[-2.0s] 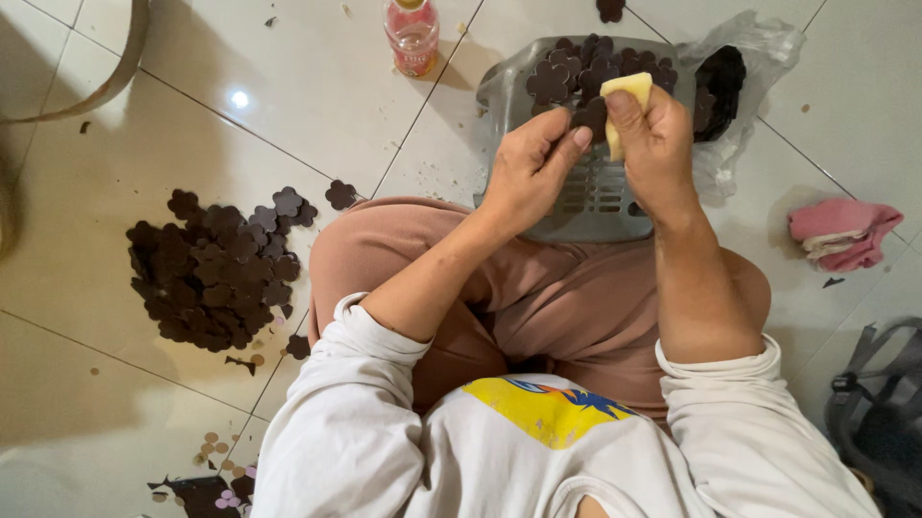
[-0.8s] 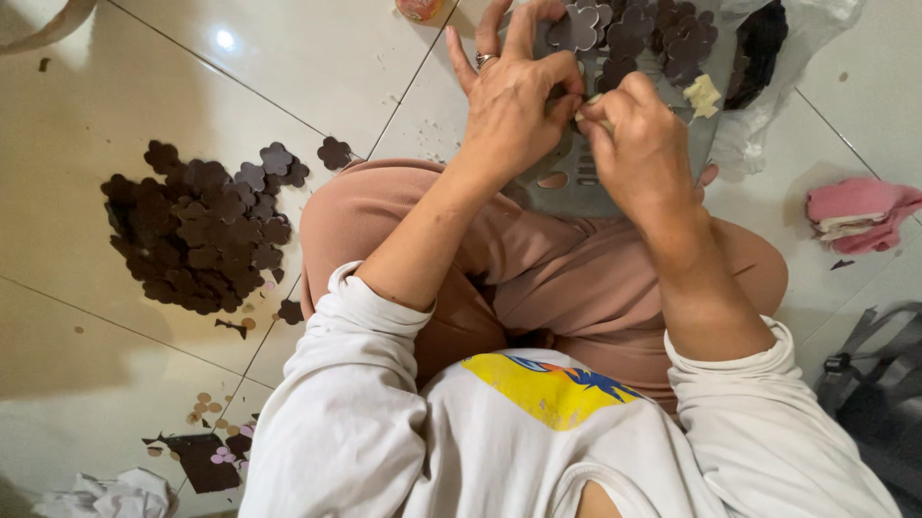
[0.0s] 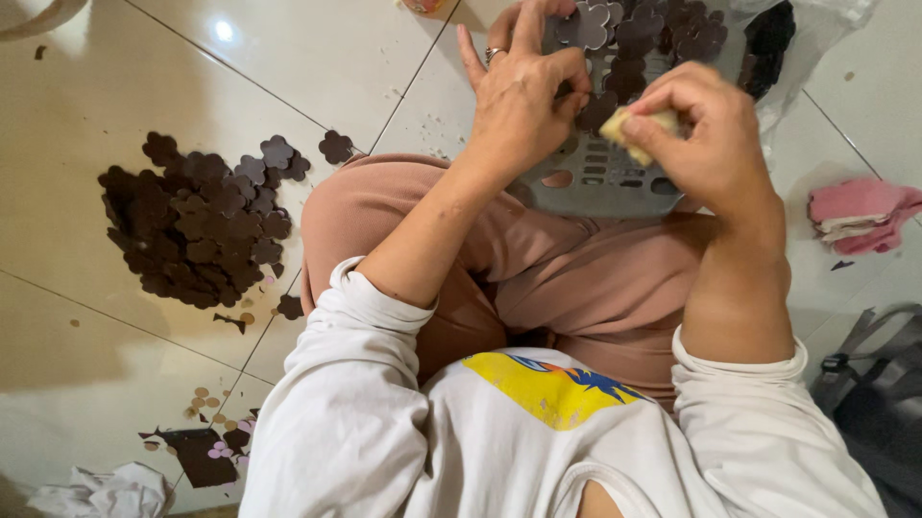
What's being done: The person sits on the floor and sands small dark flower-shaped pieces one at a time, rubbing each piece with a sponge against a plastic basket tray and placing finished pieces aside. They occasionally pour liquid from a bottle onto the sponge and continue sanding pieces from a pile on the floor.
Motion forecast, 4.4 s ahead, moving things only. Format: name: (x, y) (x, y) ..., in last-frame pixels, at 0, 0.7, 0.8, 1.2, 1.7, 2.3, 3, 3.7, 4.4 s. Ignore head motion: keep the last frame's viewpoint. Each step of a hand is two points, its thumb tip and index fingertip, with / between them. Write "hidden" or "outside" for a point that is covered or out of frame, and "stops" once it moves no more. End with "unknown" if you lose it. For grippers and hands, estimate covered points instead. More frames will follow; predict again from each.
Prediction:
yellow sponge: (631, 129) (659, 114) (648, 95) (643, 130) (593, 117) (751, 43) outside outside outside
plastic bottle with red label and yellow cap: (425, 4) (425, 4) (425, 4) (425, 4) (425, 4) (425, 4) (425, 4) (425, 4) outside
dark brown flower-shaped piece: (592, 115) (598, 111) (602, 115) (598, 117) (585, 130) (588, 116) (299, 79) hidden hidden
left hand: (573, 101)/(576, 91) (573, 103)/(582, 96) (587, 109)/(584, 102) (582, 118)/(581, 103) (573, 125)/(588, 86) (577, 129)/(584, 105) (281, 69)/(272, 61) (380, 57)/(378, 34) outside
right hand: (623, 121)/(635, 114) (665, 98)/(664, 85) (659, 80)/(663, 62) (625, 128)/(625, 117) (599, 117)/(606, 103) (792, 17)/(780, 23) outside outside outside

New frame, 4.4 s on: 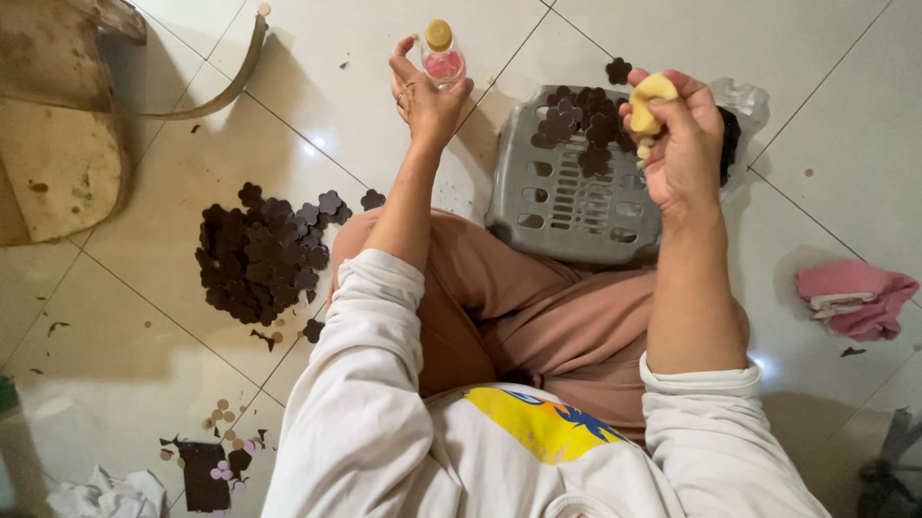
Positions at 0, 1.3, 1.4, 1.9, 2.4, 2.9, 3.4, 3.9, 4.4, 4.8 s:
yellow sponge: (650, 104) (615, 127) (616, 126) (643, 118) (667, 115) (674, 117) (675, 122) (631, 154) (618, 194) (616, 191)
plastic bottle with red label and yellow cap: (442, 60) (488, 81) (489, 79) (481, 77) (473, 77) (475, 97) stops
dark brown flower-shaped piece: hidden hidden hidden hidden hidden (571, 140) (577, 151) (582, 186) stops
left hand: (479, 64)/(399, 6) (549, 96)/(571, 85) (538, 92)/(562, 77) (512, 90)/(472, 44) (497, 86)/(459, 36) (573, 143)/(564, 109) (581, 166)/(580, 137) (580, 200)/(578, 181) (576, 186)/(571, 180) (575, 185)/(571, 181)
right hand: (657, 102)/(666, 75) (606, 129)/(612, 116) (609, 128)/(615, 115) (652, 120)/(658, 95) (679, 119)/(689, 90) (685, 120)/(696, 90) (686, 123)/(696, 94) (636, 155)/(633, 136) (610, 193)/(611, 182) (606, 191)/(606, 179)

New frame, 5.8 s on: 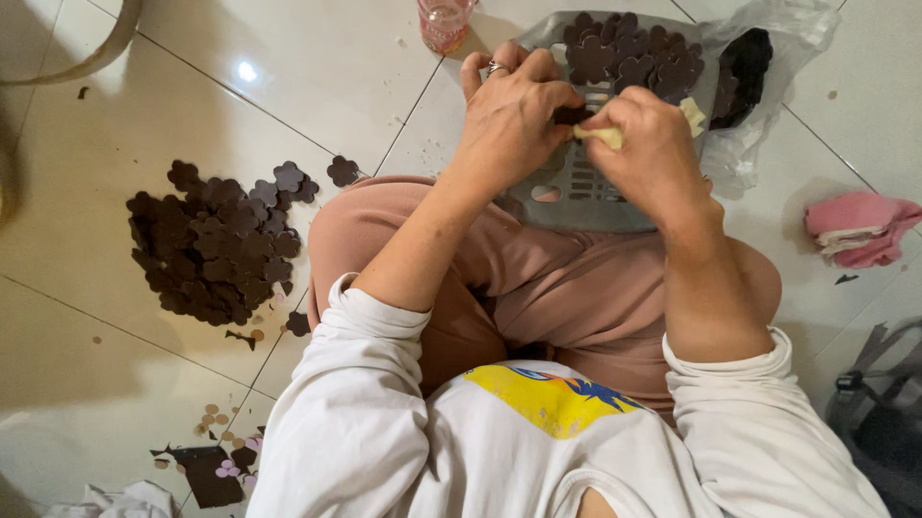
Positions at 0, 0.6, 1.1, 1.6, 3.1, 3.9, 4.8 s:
yellow sponge: (602, 137) (614, 123) (615, 111) (606, 107) (624, 103) (610, 96) (678, 57)
left hand: (568, 130)/(575, 103) (567, 134)/(577, 105) (566, 132)/(578, 72) (565, 133)/(580, 63) (569, 133)/(585, 58) (568, 130)/(584, 57) (579, 141)/(581, 103)
right hand: (590, 134)/(590, 121) (598, 122)/(603, 111) (602, 114)/(601, 101) (588, 107)/(588, 93) (612, 103)/(616, 95) (599, 95)/(602, 85) (670, 64)/(688, 40)

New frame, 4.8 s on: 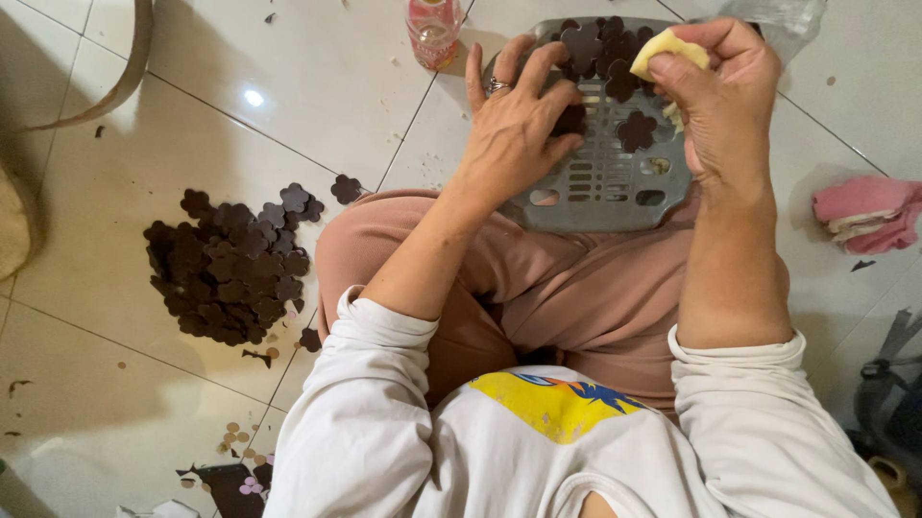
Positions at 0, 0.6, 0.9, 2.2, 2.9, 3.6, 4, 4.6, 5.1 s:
yellow sponge: (666, 55) (602, 121) (612, 121) (620, 115) (633, 127) (657, 113) (647, 108) (627, 143) (626, 149)
dark brown flower-shaped piece: (569, 119) (564, 125) (567, 126) (579, 123) (588, 121) (582, 123) (591, 121) (598, 125) (597, 127)
left hand: (574, 143)/(573, 106) (549, 136)/(574, 108) (543, 136)/(574, 108) (570, 137)/(571, 116) (564, 124)/(571, 116) (552, 138)/(585, 108) (568, 127)/(577, 112) (579, 121)/(577, 120) (575, 121)/(575, 119)
right hand: (658, 62)/(675, 38) (588, 121)/(597, 107) (599, 125)/(601, 111) (601, 118)/(610, 102) (614, 136)/(620, 122) (647, 104)/(655, 83) (642, 100)/(644, 91) (607, 141)/(613, 134) (613, 152)/(607, 145)

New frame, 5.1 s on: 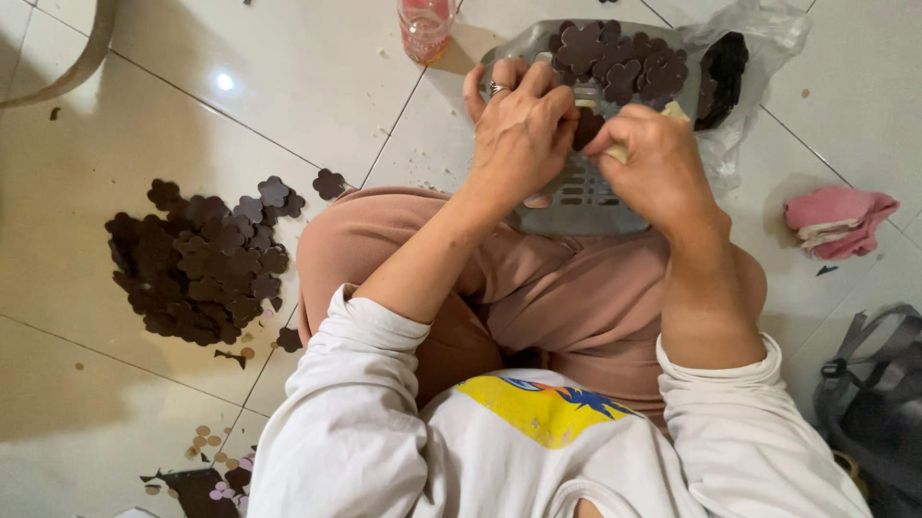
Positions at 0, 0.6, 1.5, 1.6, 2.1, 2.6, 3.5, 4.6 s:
yellow sponge: (614, 151) (667, 113) (685, 71) (687, 72) (616, 106) (620, 123) (612, 149) (656, 108)
dark brown flower-shaped piece: (586, 128) (583, 128) (576, 154) (576, 156) (575, 129) (581, 126) (583, 127) (572, 130)
left hand: (564, 121)/(565, 119) (574, 123)/(574, 112) (566, 176)/(573, 155) (565, 176)/(569, 160) (564, 118)/(560, 108) (562, 128)/(556, 125) (562, 128)/(556, 125) (583, 144)/(569, 107)
right hand: (600, 154)/(595, 146) (657, 105)/(668, 95) (685, 76)/(702, 52) (691, 72)/(703, 42) (606, 103)/(619, 76) (610, 118)/(619, 111) (601, 149)/(611, 141) (650, 102)/(665, 74)

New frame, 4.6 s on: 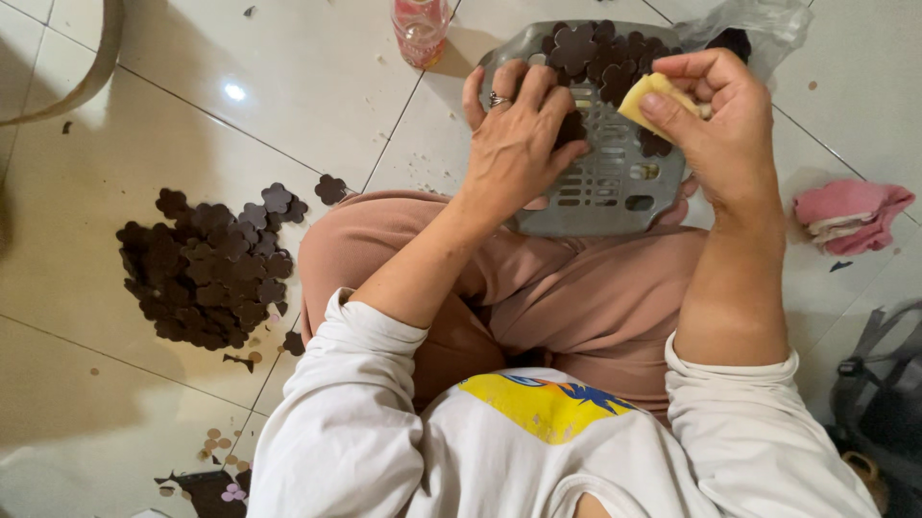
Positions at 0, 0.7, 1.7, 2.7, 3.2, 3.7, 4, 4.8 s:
yellow sponge: (655, 105) (577, 134) (599, 173) (672, 188) (668, 210) (668, 212) (669, 213) (693, 178)
dark brown flower-shaped piece: (571, 129) (573, 124) (569, 143) (609, 175) (612, 183) (610, 184) (609, 186) (574, 132)
left hand: (582, 143)/(568, 106) (558, 113)/(558, 104) (552, 134)/(559, 122) (579, 193)/(568, 214) (573, 202)/(578, 209) (584, 195)/(590, 198) (577, 201)/(590, 199) (566, 143)/(570, 93)
right hand: (649, 98)/(664, 70) (583, 146)/(585, 140) (586, 179)/(592, 165) (680, 155)/(650, 148) (633, 204)/(650, 197) (637, 203)/(650, 204) (638, 203)/(651, 204) (658, 186)/(686, 144)

